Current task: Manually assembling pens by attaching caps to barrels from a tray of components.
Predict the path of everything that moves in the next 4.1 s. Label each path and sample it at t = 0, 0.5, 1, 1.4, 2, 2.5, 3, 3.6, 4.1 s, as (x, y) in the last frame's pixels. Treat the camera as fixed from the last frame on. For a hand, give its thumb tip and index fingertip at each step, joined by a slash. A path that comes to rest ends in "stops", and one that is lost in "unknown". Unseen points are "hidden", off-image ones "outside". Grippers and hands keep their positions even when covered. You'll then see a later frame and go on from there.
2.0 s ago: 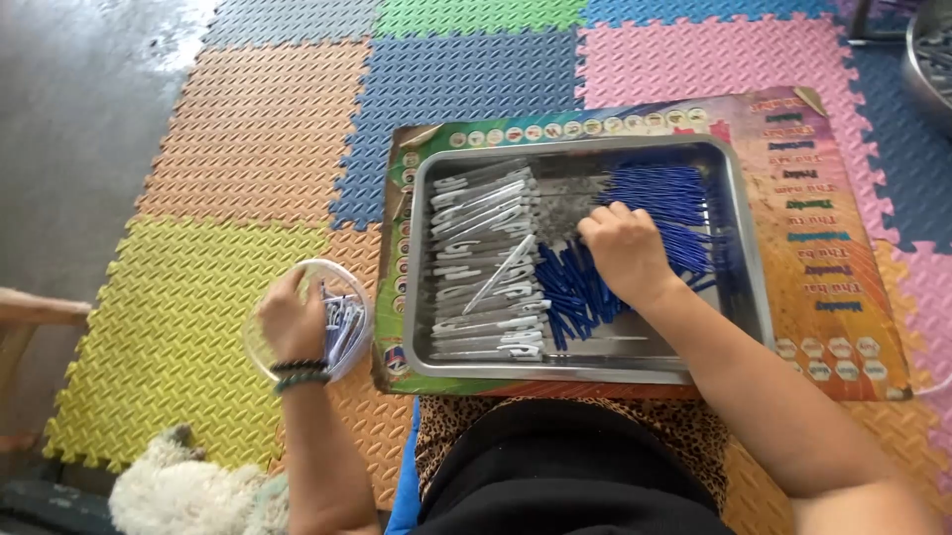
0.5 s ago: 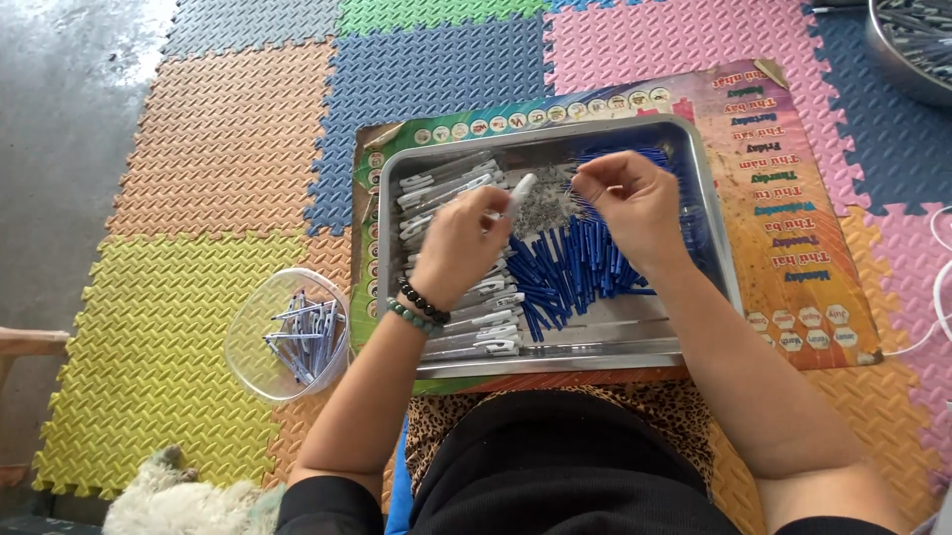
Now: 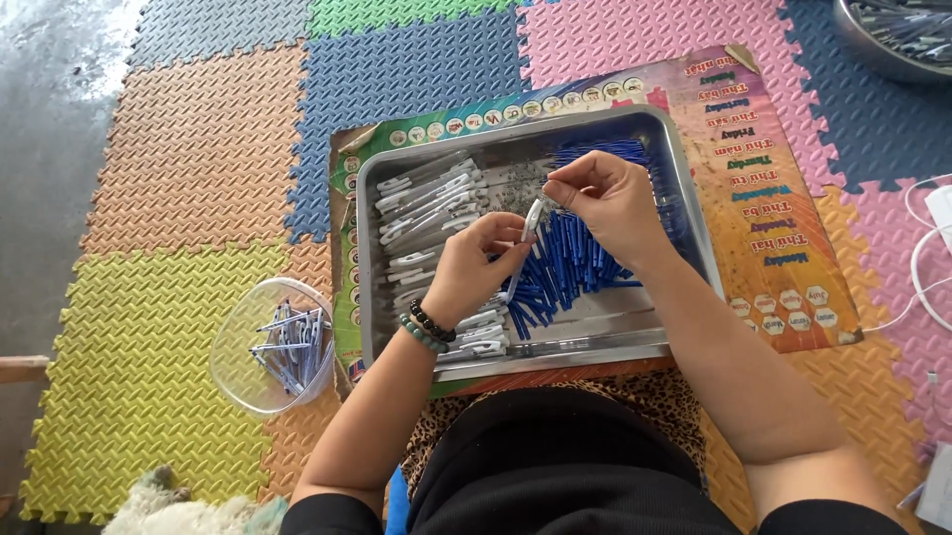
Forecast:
blue plastic pen plunger: hidden hidden hidden hidden hidden hidden (559, 183) (552, 193) (541, 201)
right hand: (544, 188)/(552, 177) (556, 181)/(557, 184) (596, 182)/(597, 178) (559, 178)/(556, 177) (567, 191)/(576, 186) (558, 230)/(565, 225) (565, 170)/(568, 151) (562, 175)/(562, 171) (550, 190)/(547, 189)

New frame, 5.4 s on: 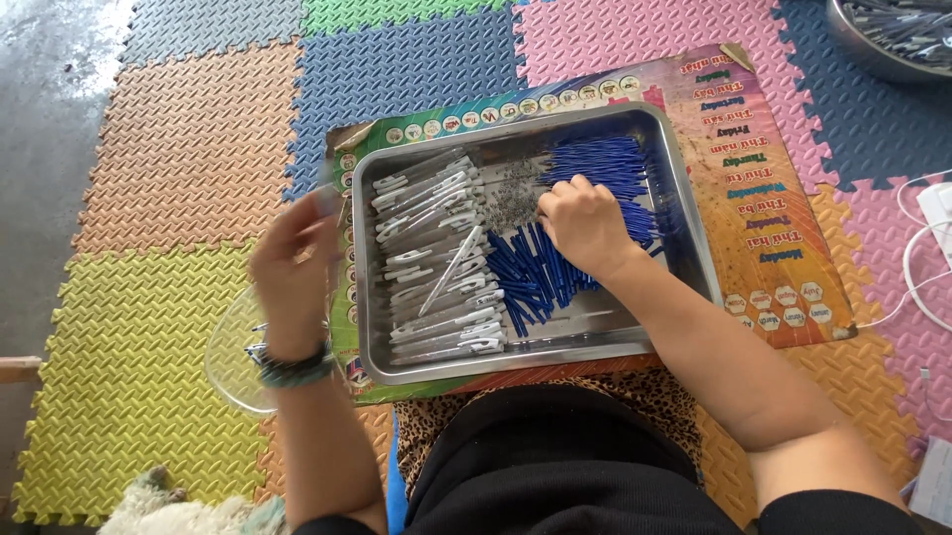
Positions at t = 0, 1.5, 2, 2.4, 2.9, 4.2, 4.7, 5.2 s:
white and clear pen barrel: (451, 269) (490, 221) (496, 234) (495, 233) (494, 231) (490, 230) (483, 229) (491, 254)
thin blue ink refill: hidden hidden hidden hidden hidden (516, 189) (484, 226) hidden
left hand: (334, 220)/(318, 193) (489, 230)/(494, 211) (493, 244)/(499, 225) (495, 243)/(501, 224) (495, 239)/(502, 221) (490, 237)/(496, 215) (486, 226)/(488, 206) (483, 233)/(461, 167)
right hand: (543, 218)/(550, 215) (525, 222)/(528, 215) (527, 196)/(527, 195) (531, 194)/(524, 184) (587, 207)/(592, 206) (533, 192)/(533, 191) (515, 250)/(524, 242) (534, 200)/(531, 167)

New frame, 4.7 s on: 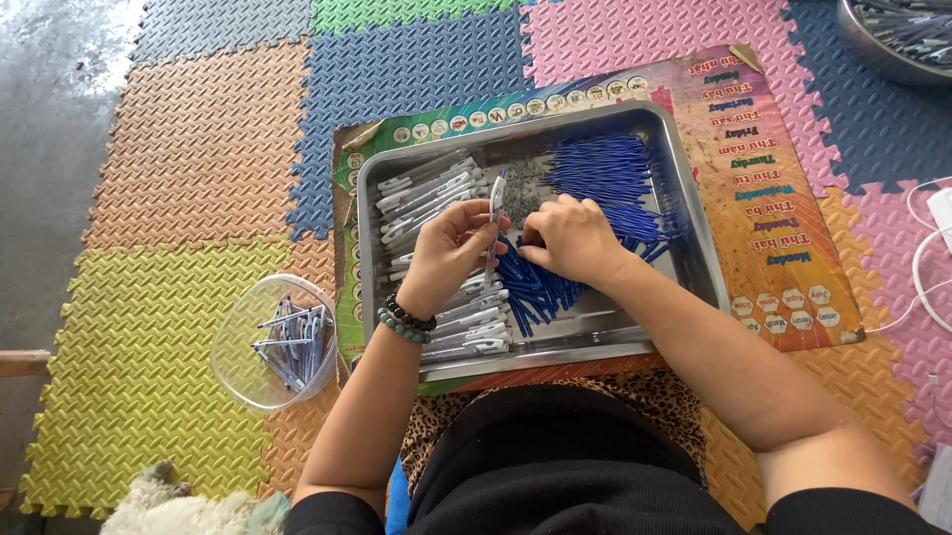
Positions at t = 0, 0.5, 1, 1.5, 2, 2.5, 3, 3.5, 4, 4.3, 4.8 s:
white and clear pen barrel: (492, 229) (500, 253) (509, 247) (517, 252) (511, 236) (509, 233) (509, 236) (431, 215) hidden hidden hidden
blue plastic pen plunger: hidden hidden (551, 176) (549, 182) (544, 193) (537, 198) (538, 199) hidden hidden hidden hidden
left hand: (494, 226)/(497, 205) (492, 232)/(470, 167) (507, 249)/(502, 195) (514, 257)/(525, 215) (511, 245)/(520, 217) (509, 239)/(516, 214) (507, 244)/(515, 219) (445, 226)/(446, 192) (274, 327)/(267, 318) (348, 239)/(349, 232) (425, 255)/(419, 237)
right hand: (522, 251)/(532, 242) (543, 200)/(540, 167) (552, 172)/(557, 144) (554, 174)/(557, 152) (554, 172)/(555, 168) (541, 191)/(539, 190) (543, 198)/(539, 194) (536, 202)/(536, 198) (545, 217)/(553, 215) (548, 221)/(558, 217) (542, 201)/(532, 184)

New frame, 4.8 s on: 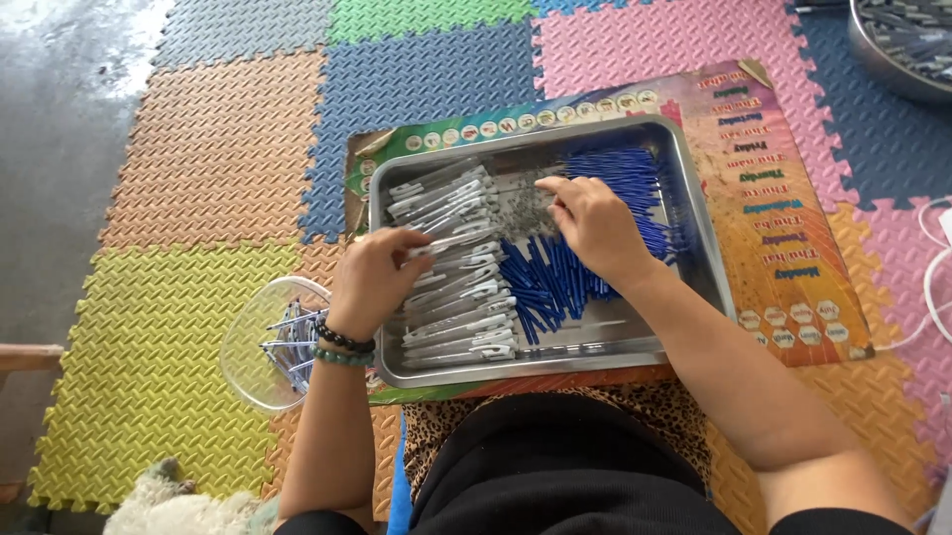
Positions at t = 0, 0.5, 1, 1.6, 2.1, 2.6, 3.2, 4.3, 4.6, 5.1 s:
white and clear pen barrel: (443, 244) (518, 251) (528, 258) (527, 262) (509, 239) (510, 244) (521, 252) (497, 233) (500, 234) (517, 254)
thin blue ink refill: hidden hidden hidden hidden hidden (560, 187) (549, 211) hidden hidden hidden
left hand: (435, 261)/(429, 243) (525, 229)/(524, 189) (541, 241)/(540, 205) (541, 244)/(540, 217) (519, 226)/(513, 189) (520, 234)/(519, 195) (527, 249)/(536, 215) (503, 213)/(490, 167) (502, 210)/(493, 169) (524, 234)/(528, 204)
right hand: (552, 211)/(542, 193) (555, 193)/(558, 177) (548, 203)/(551, 188) (542, 216)/(548, 213) (605, 222)/(603, 215) (577, 189)/(570, 188) (558, 200)/(552, 197) (521, 260)/(529, 249) (530, 253)/(535, 248) (566, 176)/(574, 146)

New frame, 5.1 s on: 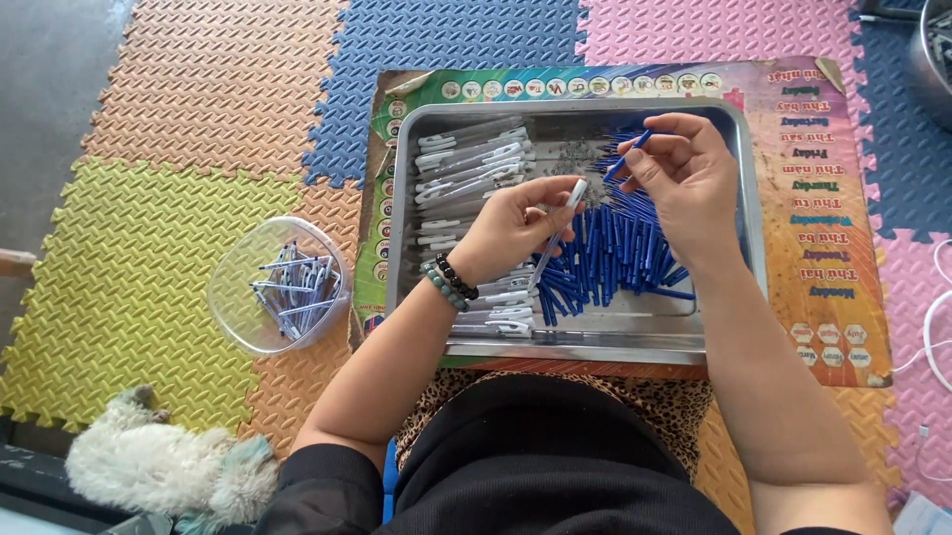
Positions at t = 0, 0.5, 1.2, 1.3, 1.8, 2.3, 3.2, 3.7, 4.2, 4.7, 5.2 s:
white and clear pen barrel: hidden hidden hidden hidden hidden hidden hidden hidden (517, 205) (554, 237) (549, 236)
blue plastic pen plunger: (626, 156) (611, 167) (593, 187) (594, 188) (594, 193) hidden hidden hidden hidden hidden hidden
left hand: (572, 211)/(578, 179) (576, 216)/(585, 188) (574, 218)/(583, 195) (573, 218)/(583, 195) (575, 220)/(585, 199) (571, 220)/(577, 195) (310, 193)/(285, 166) (493, 237)/(500, 233) (528, 203)/(529, 197) (570, 220)/(574, 201) (569, 215)/(574, 197)
right hand: (632, 154)/(647, 122) (614, 166)/(627, 141) (601, 180)/(597, 176) (599, 180)/(594, 176) (598, 188)/(595, 184) (590, 187)/(592, 185) (592, 204)/(599, 197) (596, 198)/(599, 187) (597, 180)/(597, 183) (597, 169)/(599, 172) (584, 184)/(583, 183)

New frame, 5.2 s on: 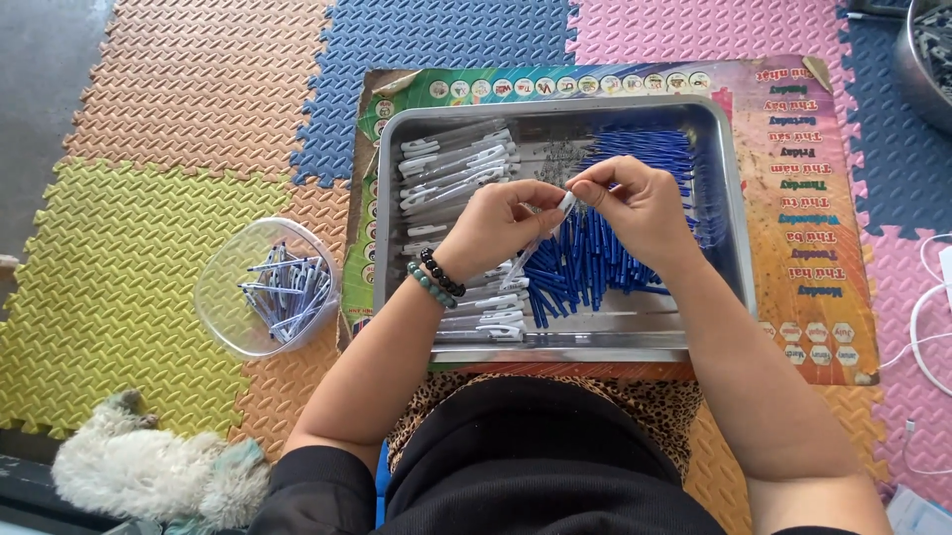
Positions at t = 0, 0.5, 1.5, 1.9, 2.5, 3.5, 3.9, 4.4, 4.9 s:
white and clear pen barrel: (538, 238) (537, 225) (536, 227) (541, 238) (532, 217) (543, 235) stops
blue plastic pen plunger: hidden hidden hidden hidden hidden (599, 155) (590, 168) (589, 175) (577, 188)
thin blue ink refill: hidden hidden (590, 171) (583, 190) hidden hidden hidden hidden hidden
left hand: (558, 216)/(564, 198) (547, 189)/(558, 161) (548, 204)/(556, 175) (553, 223)/(570, 199) (536, 182)/(540, 132) (555, 211)/(568, 185) (562, 214)/(572, 190) stops
right hand: (573, 185)/(572, 184) (644, 196)/(645, 187) (606, 164)/(605, 162) (589, 178)/(586, 175) (538, 242)/(550, 225) (594, 161)/(614, 119) (594, 159)/(602, 141) (600, 157)/(595, 156) (579, 177)/(581, 181)

